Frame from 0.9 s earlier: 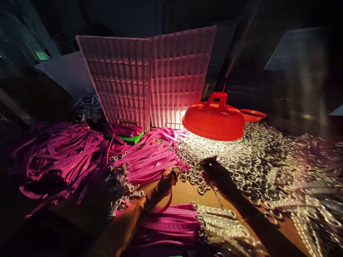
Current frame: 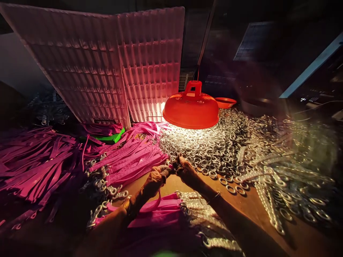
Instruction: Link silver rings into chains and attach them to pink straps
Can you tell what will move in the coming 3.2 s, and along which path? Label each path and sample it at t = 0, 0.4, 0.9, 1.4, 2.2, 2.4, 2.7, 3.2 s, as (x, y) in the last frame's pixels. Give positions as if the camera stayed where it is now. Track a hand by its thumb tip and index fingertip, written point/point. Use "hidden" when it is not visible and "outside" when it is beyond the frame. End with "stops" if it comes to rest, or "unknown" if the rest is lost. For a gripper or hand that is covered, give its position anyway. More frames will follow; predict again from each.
pink strap with metal clasp: (159, 198) (151, 207) (163, 217) (175, 227) (173, 245) (173, 250) outside hidden
silver chain with rings: (176, 166) (176, 175) (178, 192) (181, 210) hidden hidden hidden (182, 252)
left hand: (173, 169)/(173, 174) (175, 174)/(171, 181) (185, 233)/(183, 252) (174, 217)/(167, 238) (175, 256)/outside (173, 246)/outside (173, 248)/outside outside
right hand: (173, 164)/(176, 167) (171, 182)/(171, 174) unknown

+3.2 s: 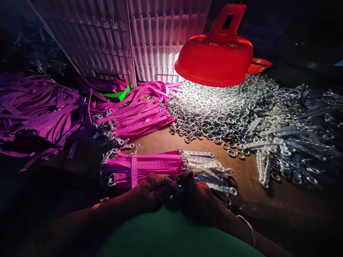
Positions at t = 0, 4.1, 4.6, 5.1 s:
right hand: (180, 183)/(176, 190) (187, 119)/(187, 119) (199, 98)/(193, 94) (197, 106)/(191, 106)

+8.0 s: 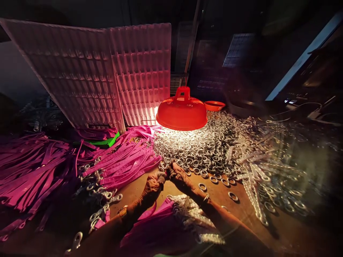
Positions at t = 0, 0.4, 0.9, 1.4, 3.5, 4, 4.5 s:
pink strap with metal clasp: (153, 208) (133, 218) (162, 216) (162, 243) hidden (128, 222) (128, 222)
silver chain with rings: (170, 181) (169, 197) (171, 219) (174, 246) hidden hidden hidden
left hand: (171, 175)/(165, 182) (166, 187)/(165, 196) (169, 214)/(167, 235) (167, 232)/outside unknown

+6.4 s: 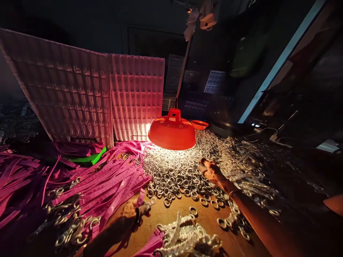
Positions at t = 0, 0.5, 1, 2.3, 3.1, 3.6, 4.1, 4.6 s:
pink strap with metal clasp: hidden hidden (106, 218) (96, 235) (104, 219) (104, 223) (103, 227) (120, 246)
silver chain with rings: (203, 168) hidden hidden (148, 209) (147, 195) (154, 186) (153, 189) (151, 196)
right hand: (199, 167)/(199, 165) (167, 149)/(168, 149) (165, 171)/(162, 182) (153, 208)/(153, 216) (152, 194)/(152, 196) (154, 183)/(156, 186) (154, 197)/(153, 194) (149, 208)/(147, 202)

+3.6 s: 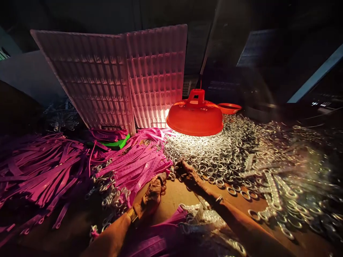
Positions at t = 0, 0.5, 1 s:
pink strap with metal clasp: (134, 195) (134, 199) (150, 215)
silver chain with rings: (177, 170) (175, 173) (174, 179)
right hand: (176, 167)/(179, 170) (177, 180)/(176, 178) (172, 189)/(171, 184)

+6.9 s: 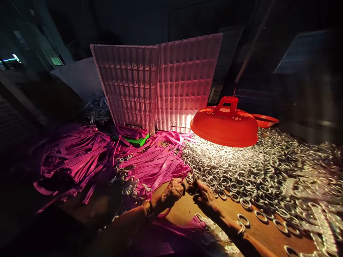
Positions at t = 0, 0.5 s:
pink strap with metal clasp: (163, 213) (169, 208)
left hand: (188, 189)/(183, 191) (182, 173)/(182, 181)
right hand: (192, 193)/(191, 190) (204, 160)/(204, 163)

